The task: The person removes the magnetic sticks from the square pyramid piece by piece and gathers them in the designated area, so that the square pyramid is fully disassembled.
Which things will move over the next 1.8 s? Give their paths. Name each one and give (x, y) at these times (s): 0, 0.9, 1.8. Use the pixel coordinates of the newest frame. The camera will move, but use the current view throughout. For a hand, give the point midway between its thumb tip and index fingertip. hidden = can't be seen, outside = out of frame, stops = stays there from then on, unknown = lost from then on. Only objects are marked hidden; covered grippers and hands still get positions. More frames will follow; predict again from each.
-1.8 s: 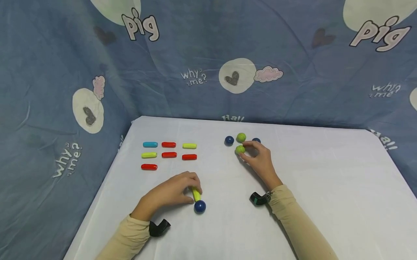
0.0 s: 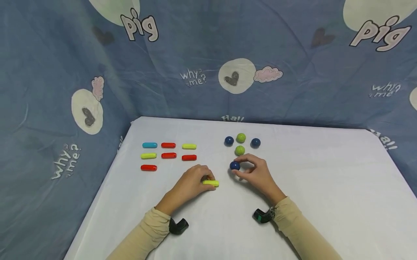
yellow magnetic stick: (210, 183) (206, 183) (169, 168)
dark blue magnetic ball: (235, 166) (254, 154) (255, 153)
left hand: (209, 184) (204, 183) (168, 169)
right hand: (229, 165) (248, 152) (248, 152)

